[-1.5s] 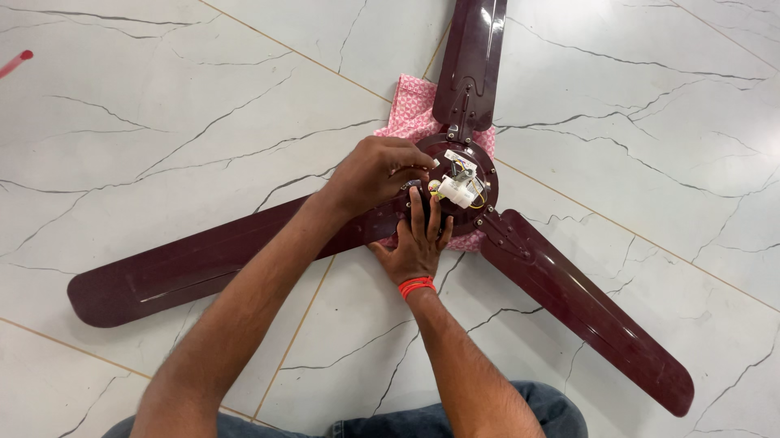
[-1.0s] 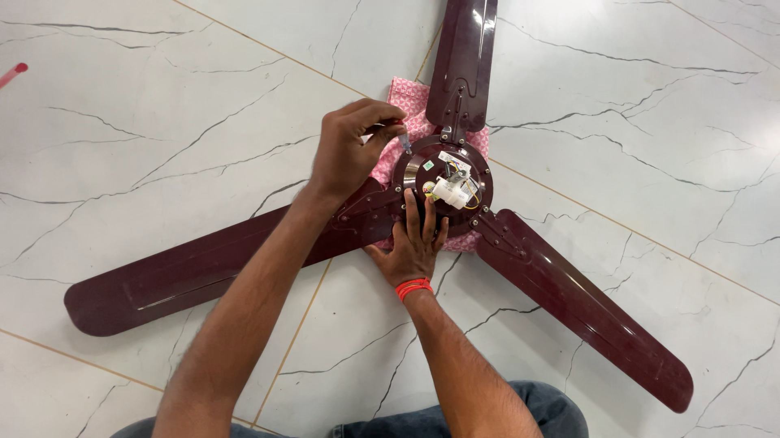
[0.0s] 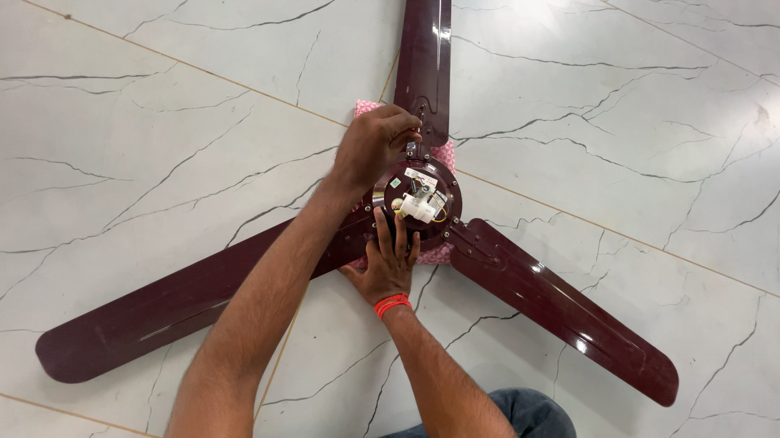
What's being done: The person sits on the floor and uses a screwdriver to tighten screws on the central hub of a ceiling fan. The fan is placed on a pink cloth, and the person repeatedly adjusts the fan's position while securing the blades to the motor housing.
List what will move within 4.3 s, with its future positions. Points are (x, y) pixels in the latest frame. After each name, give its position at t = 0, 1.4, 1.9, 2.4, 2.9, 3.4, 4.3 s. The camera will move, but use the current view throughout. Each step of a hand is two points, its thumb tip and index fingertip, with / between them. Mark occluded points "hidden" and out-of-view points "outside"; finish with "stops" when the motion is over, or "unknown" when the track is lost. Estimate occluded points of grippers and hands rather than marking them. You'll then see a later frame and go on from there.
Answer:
left hand: (418, 136)/(418, 125) (398, 135)/(400, 135) (408, 147)/(406, 138) (409, 148)/(422, 142) (411, 149)/(403, 141) (420, 162)/(416, 138) (431, 146)/(424, 144)

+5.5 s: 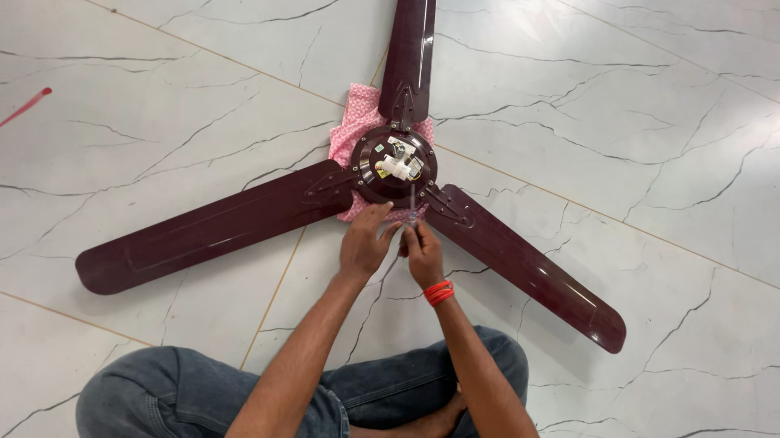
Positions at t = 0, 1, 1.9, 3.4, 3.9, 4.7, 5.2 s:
screwdriver with red-capped handle: (413, 217) (450, 211) (465, 164) (439, 151) stops
left hand: (399, 226)/(389, 206) (397, 246)/(393, 209) stops
right hand: (408, 229)/(401, 224) (444, 211)/(451, 204) (459, 158)/(466, 158) (455, 143)/(462, 147) (461, 152)/(467, 153) (443, 158)/(465, 161) (449, 159)/(461, 160)

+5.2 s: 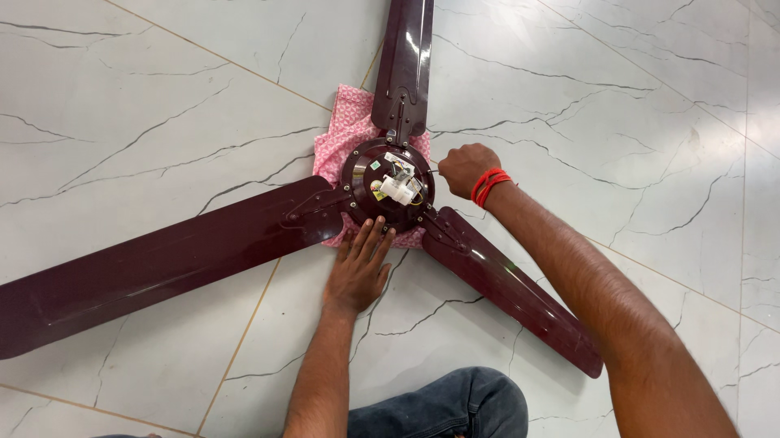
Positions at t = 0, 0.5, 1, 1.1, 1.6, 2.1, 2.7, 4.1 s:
screwdriver with red-capped handle: (440, 170) (437, 171) (436, 172) (437, 173) (460, 214) (448, 217) (447, 218) (441, 211)
right hand: (448, 177)/(458, 178) (441, 176)/(450, 174) (442, 174)/(450, 170) (441, 173)/(454, 171) (458, 216)/(464, 209) (445, 217)/(456, 205) (440, 219)/(451, 205) (434, 210)/(444, 197)

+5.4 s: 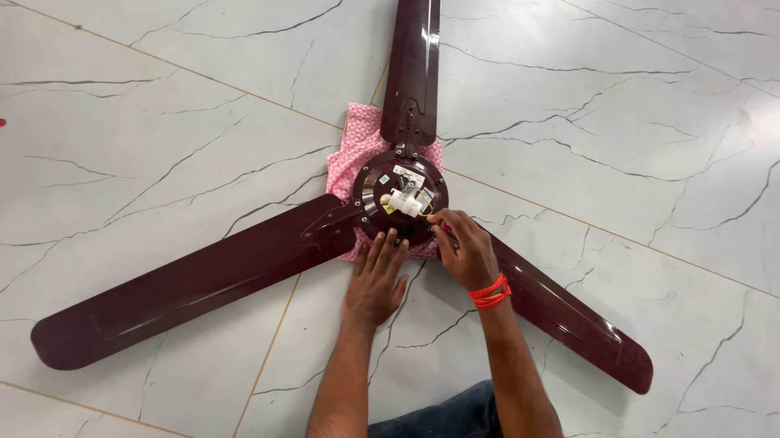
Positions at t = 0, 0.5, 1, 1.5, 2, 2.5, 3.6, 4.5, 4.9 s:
screwdriver with red-capped handle: (441, 224) (444, 222) (462, 223) (459, 221) (453, 224) (454, 219) (457, 221) (466, 211) (477, 212)
right hand: (434, 227)/(438, 210) (435, 225)/(438, 207) (459, 221)/(465, 203) (449, 219)/(467, 210) (443, 222)/(456, 210) (448, 215)/(459, 202) (449, 222)/(467, 191) (452, 215)/(482, 191) (470, 214)/(504, 191)

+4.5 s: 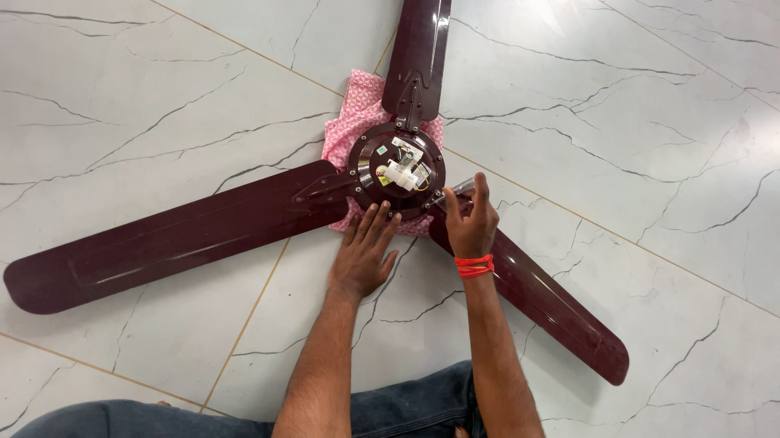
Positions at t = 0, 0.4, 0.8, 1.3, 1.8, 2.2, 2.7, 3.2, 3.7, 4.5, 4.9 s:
screwdriver with red-capped handle: (461, 189) (473, 189) (463, 187) (462, 186) (463, 184) (460, 193) (447, 197) (438, 196) (448, 193) stops
right hand: (446, 192)/(479, 168) (464, 192)/(502, 170) (457, 192)/(483, 168) (448, 185)/(478, 170) (453, 186)/(470, 155) (462, 189)/(467, 198) (452, 198)/(462, 206) (457, 201)/(467, 200) (451, 192)/(471, 201) (459, 188)/(463, 192) (458, 195)/(469, 195)

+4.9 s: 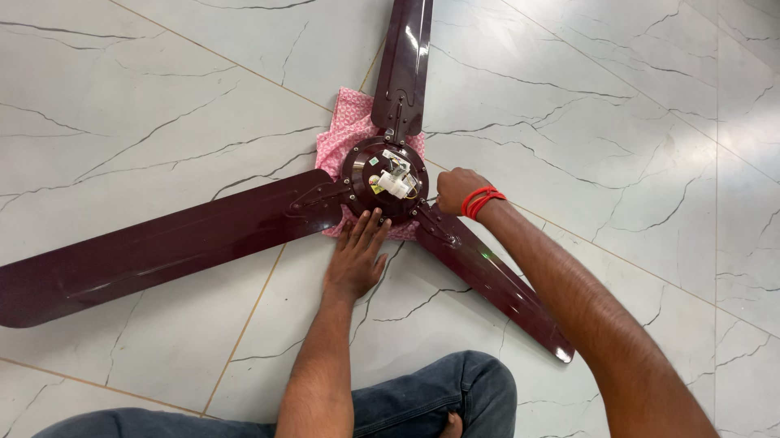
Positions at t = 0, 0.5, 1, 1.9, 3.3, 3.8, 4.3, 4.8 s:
screwdriver with red-capped handle: (436, 198) (431, 201) (435, 202) (420, 188) (433, 206) (377, 255) (342, 252) (328, 184)
left hand: (387, 255)/(387, 219) (386, 255)/(387, 219) (387, 256)/(387, 220) (387, 255)/(387, 218) (386, 254)/(386, 216) (369, 268)/(383, 240) (353, 257)/(348, 249) (340, 195)/(319, 159)
right hand: (444, 200)/(453, 200) (447, 206)/(459, 205) (436, 200)/(456, 204) (436, 194)/(430, 197) (446, 205)/(442, 214) (374, 269)/(380, 252) (359, 265)/(380, 241) (352, 245)/(371, 220)

